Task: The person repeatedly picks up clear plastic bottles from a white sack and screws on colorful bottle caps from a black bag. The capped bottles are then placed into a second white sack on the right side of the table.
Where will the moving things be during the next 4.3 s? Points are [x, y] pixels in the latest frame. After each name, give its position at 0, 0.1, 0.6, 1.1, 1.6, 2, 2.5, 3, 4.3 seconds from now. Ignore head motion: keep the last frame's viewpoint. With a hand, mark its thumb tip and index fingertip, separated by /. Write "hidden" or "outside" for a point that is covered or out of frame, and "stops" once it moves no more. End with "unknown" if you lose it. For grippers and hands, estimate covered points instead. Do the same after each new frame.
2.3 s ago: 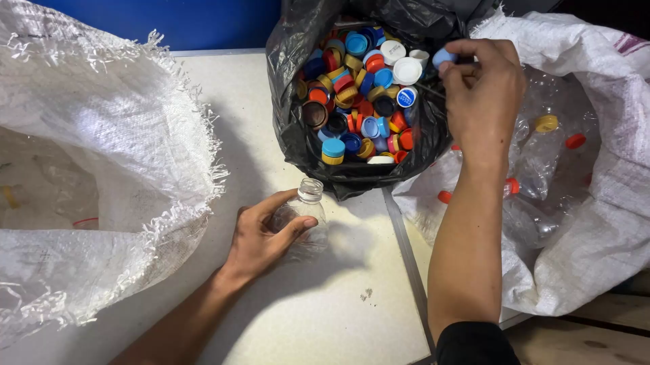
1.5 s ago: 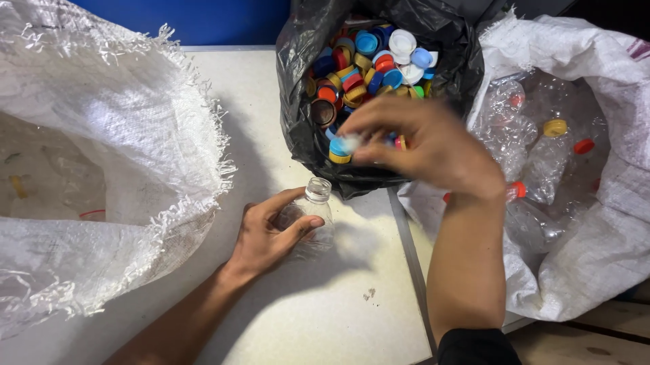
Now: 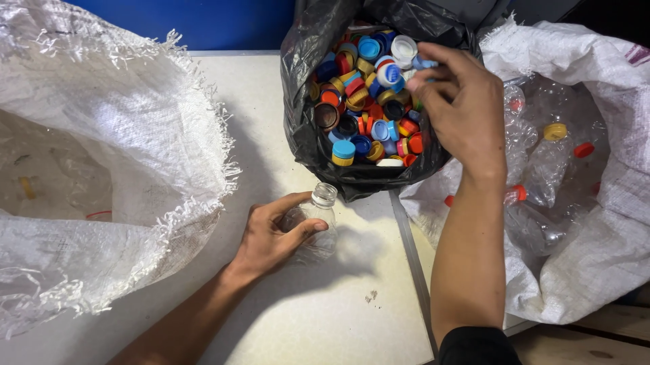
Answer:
white bottle cap: [429, 63] [429, 63] [429, 63] [427, 75] [343, 171] [328, 189] [333, 196] [410, 78] hidden
right hand: [411, 82]/[421, 49] [427, 78]/[431, 55] [389, 108]/[377, 70] [420, 84]/[438, 60] [350, 193]/[327, 170] [332, 208]/[315, 182] [305, 183]/[345, 195] [412, 85]/[420, 53] [385, 138]/[373, 115]

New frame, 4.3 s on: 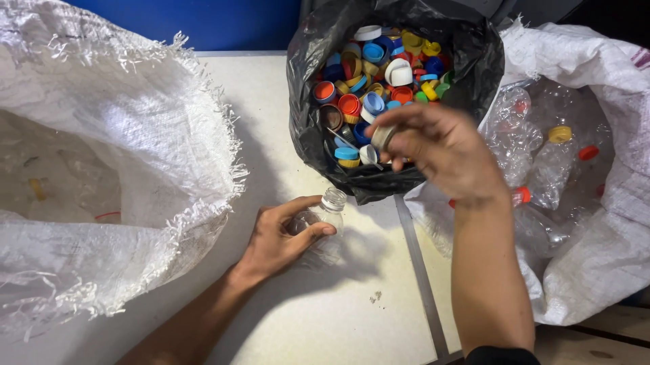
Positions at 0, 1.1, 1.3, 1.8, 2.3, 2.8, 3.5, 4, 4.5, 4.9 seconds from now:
clear plastic bottle: [321, 229] [323, 242] [326, 243] [324, 233] [286, 210] [309, 233] [316, 246] [316, 254] [314, 248] [315, 244]
dirty off-white bottle cap: [383, 136] [337, 208] [338, 210] [392, 123] [424, 99] stops
dark blue bottle cap: hidden [366, 132] [366, 132] [366, 132] [366, 132] [366, 132] [339, 198] [336, 205] [333, 198] [327, 193]
left hand: [330, 232]/[324, 200] [334, 237]/[333, 206] [334, 240]/[331, 206] [328, 230]/[326, 203] [267, 176]/[288, 176] [308, 205]/[315, 199] [323, 227]/[323, 207] [327, 235]/[329, 216] [321, 227]/[323, 203] [323, 225]/[320, 200]
right hand: [396, 143]/[383, 120] [331, 201]/[341, 198] [331, 200]/[345, 200] [384, 143]/[386, 131] [326, 290]/[342, 262] [366, 143]/[369, 131] [347, 213]/[330, 178] [333, 218]/[316, 194] [336, 216]/[321, 195] [319, 202]/[333, 198]

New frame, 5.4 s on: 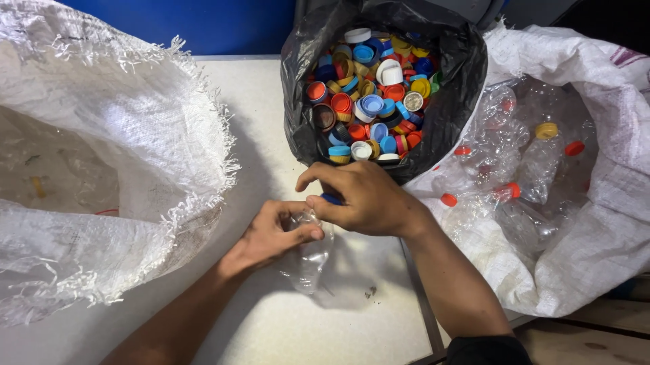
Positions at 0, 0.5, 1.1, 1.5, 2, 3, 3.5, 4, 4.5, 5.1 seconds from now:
clear plastic bottle: [311, 251] [308, 249] [451, 201] [573, 144] [555, 135] hidden hidden hidden hidden hidden
crumpled clear plastic bottle: hidden hidden hidden hidden hidden hidden hidden hidden [145, 183] [297, 226]
dark blue bottle cap: [331, 200] [403, 193] [503, 183] [614, 153] hidden hidden hidden hidden hidden [549, 164]
left hand: [320, 235]/[319, 228] [325, 238]/[319, 224] [277, 187]/[306, 189] [297, 189]/[315, 188] [305, 195]/[317, 188] [319, 205]/[320, 198] [319, 199]/[322, 190] [328, 213]/[319, 196] [316, 203]/[319, 201] [255, 162]/[299, 183]
right hand: [308, 203]/[304, 186] [315, 193]/[312, 200] [485, 209]/[480, 172] [593, 159]/[619, 143] [563, 128]/[584, 115] [242, 158]/[242, 136] [86, 252]/[5, 193] [90, 203]/[62, 180] [167, 167]/[156, 136] [350, 196]/[327, 183]

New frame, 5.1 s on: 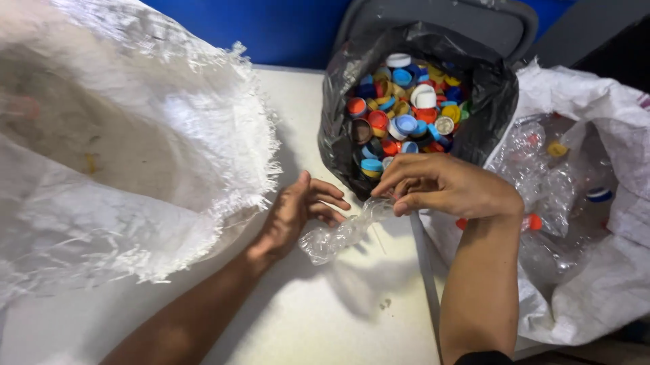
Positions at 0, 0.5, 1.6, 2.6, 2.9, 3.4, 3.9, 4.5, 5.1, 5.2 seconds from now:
crumpled clear plastic bottle: [340, 235] [317, 241] [315, 248] [313, 250] [318, 246] [318, 250] [316, 251] [311, 254] [312, 255] [320, 258]
orange-red bottle cap: [378, 120] [378, 120] [374, 131] [342, 200] [346, 195] [347, 196] [346, 199] [347, 212] [343, 206] [352, 212]
left hand: [301, 172]/[337, 195] [340, 206]/[344, 200] [326, 203]/[343, 208] [330, 210]/[343, 208] [334, 212]/[335, 197] [341, 230]/[338, 196] [343, 234]/[341, 198] [340, 232]/[344, 222] [341, 229]/[345, 218] [311, 218]/[344, 214]
right hand: [394, 211]/[372, 197] [384, 214]/[378, 203] [379, 133]/[385, 126] [345, 202]/[341, 190] [357, 205]/[350, 199] [354, 205]/[354, 198] [342, 211]/[341, 200] [349, 222]/[340, 205] [335, 216]/[355, 213] [348, 223]/[356, 216]

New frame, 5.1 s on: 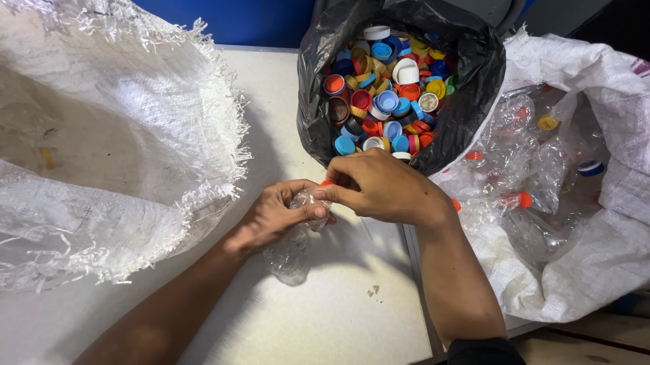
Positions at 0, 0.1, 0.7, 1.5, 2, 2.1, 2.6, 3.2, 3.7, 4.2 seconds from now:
crumpled clear plastic bottle: [298, 237] [305, 241] [617, 135] [569, 130] [547, 155] stops
orange-red bottle cap: [327, 186] [336, 192] outside [571, 130] [554, 132] stops
left hand: [326, 210]/[331, 198] [292, 200]/[329, 194] [292, 169]/[325, 170] [297, 167]/[328, 168] [321, 180]/[333, 180] [322, 178]/[334, 178] [324, 184]/[331, 180] [329, 185]/[328, 179] [328, 183]/[329, 182] [328, 195]/[330, 181]
right hand: [317, 196]/[340, 193] [331, 203]/[340, 195] outside [588, 126]/[592, 119] [425, 101]/[438, 86] [362, 124]/[369, 104] [94, 190]/[74, 171] [121, 243]/[18, 185] [66, 166]/[47, 155] [176, 120]/[176, 77]

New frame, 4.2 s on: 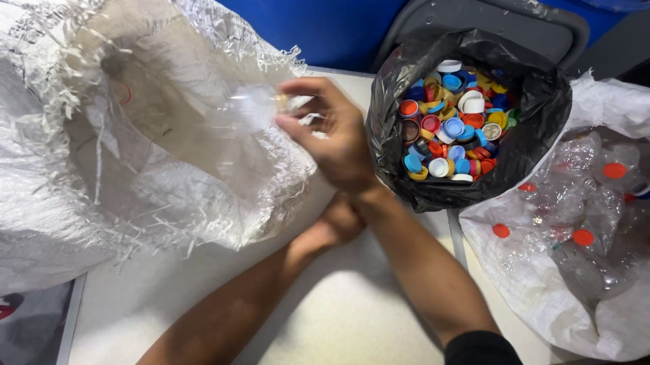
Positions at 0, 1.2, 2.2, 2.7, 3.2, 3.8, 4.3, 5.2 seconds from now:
clear bottle with yellow neck ring: [246, 109] [362, 232] [364, 228] [359, 226] [349, 224] [346, 226] [345, 224] [336, 226]
mustard yellow bottle cap: hidden hidden [434, 99] [438, 98] [396, 174] [384, 184] [379, 186] [368, 178]
small white bottle cap: hidden hidden hidden [462, 106] [430, 169] [422, 182] [407, 185] [381, 190]
left hand: [376, 207]/[379, 195] [382, 207]/[378, 216] [375, 202]/[386, 196] [370, 198]/[385, 200] [359, 184]/[367, 212] [355, 185]/[362, 214] [352, 182]/[360, 208] [341, 175]/[356, 199]
right hand: [278, 125]/[283, 91] [419, 102]/[434, 80] [426, 102]/[437, 85] [431, 106]/[447, 91] [401, 187]/[388, 164] [390, 196]/[379, 173] [381, 165]/[401, 185] [359, 183]/[356, 165]

